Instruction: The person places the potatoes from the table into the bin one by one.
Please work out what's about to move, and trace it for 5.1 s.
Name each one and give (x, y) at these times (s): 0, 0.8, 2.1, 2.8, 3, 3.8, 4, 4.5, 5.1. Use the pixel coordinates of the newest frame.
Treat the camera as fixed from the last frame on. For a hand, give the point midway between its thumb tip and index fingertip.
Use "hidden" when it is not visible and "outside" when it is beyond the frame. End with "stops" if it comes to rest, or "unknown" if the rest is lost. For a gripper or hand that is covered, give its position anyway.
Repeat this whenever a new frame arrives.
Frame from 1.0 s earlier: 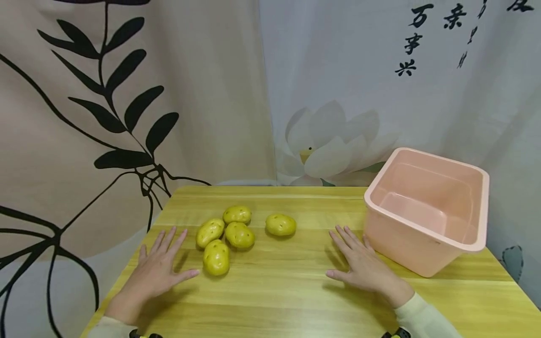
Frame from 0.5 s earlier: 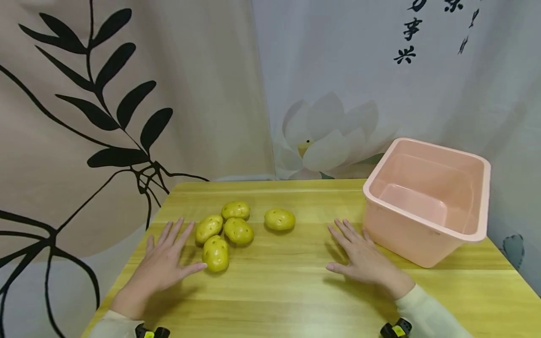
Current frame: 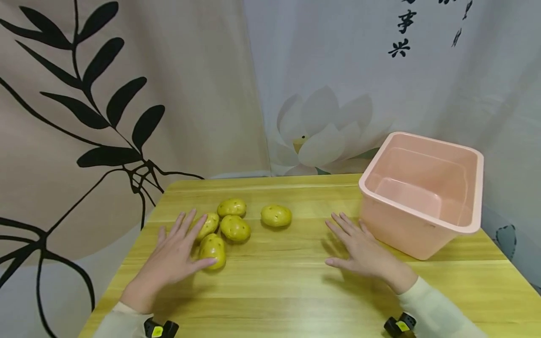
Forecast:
pink plastic bin: (421, 193) (421, 193) (421, 193) (421, 193) (418, 193) (392, 196) (385, 197) (372, 201) (367, 203)

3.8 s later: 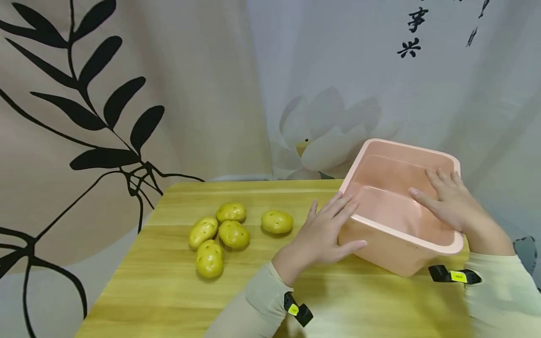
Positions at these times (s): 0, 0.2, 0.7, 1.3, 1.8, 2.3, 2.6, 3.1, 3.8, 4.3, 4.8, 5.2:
pink plastic bin: (401, 206) (392, 207) (378, 210) (373, 213) (371, 213) (369, 215) (369, 218) (366, 224) (367, 223) (365, 227) (361, 234) (358, 236)
left hand: (358, 219) (350, 223) (335, 238) (331, 251) unknown
right hand: (414, 178) (406, 180) (390, 184) (379, 189) (370, 188) unknown

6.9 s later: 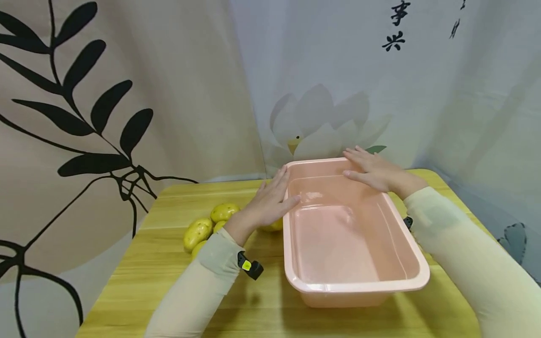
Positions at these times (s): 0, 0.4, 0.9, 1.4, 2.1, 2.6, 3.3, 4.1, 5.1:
left hand: (289, 181) (290, 180) (262, 186) (242, 202) (256, 211) (268, 212) (268, 210) (268, 213) (273, 212)

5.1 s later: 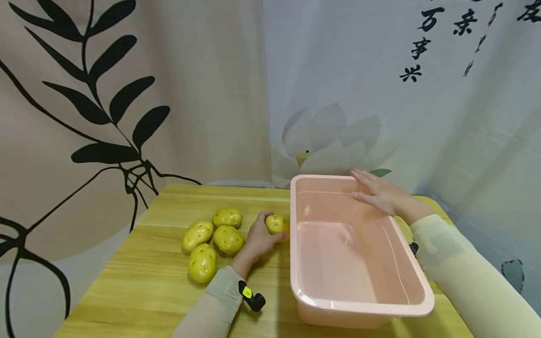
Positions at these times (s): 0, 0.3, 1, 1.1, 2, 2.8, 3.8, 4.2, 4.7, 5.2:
yellow potato: (276, 225) (276, 223) (275, 213) (275, 211) (270, 202) (285, 195) (322, 192) (344, 189) (347, 197) (345, 209)
left hand: (275, 223) (275, 221) (275, 209) (274, 207) (270, 195) (286, 189) (327, 191) (347, 187) (349, 191) (348, 205)

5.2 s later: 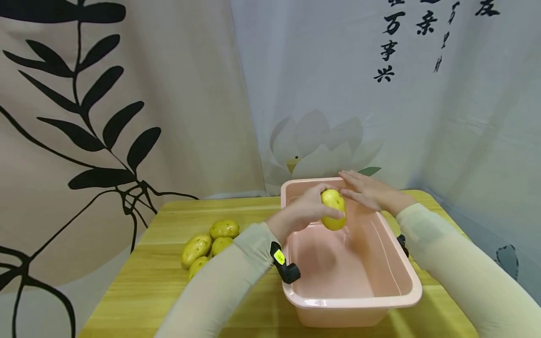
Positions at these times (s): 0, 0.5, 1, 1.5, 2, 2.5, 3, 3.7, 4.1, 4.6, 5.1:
yellow potato: (333, 209) (339, 219) (347, 234) (341, 244) (322, 242) stops
left hand: (337, 204) (343, 217) (353, 236) (347, 247) (346, 245) (349, 242) (350, 239) (357, 225) (353, 211) (329, 191) (292, 188)

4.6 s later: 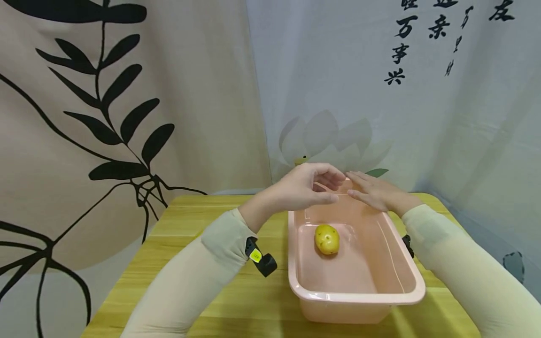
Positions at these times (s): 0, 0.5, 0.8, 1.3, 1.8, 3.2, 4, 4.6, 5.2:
left hand: (336, 190) (300, 185) (278, 194) (256, 209) (244, 220) (211, 252) (212, 259) (214, 256) (214, 251)

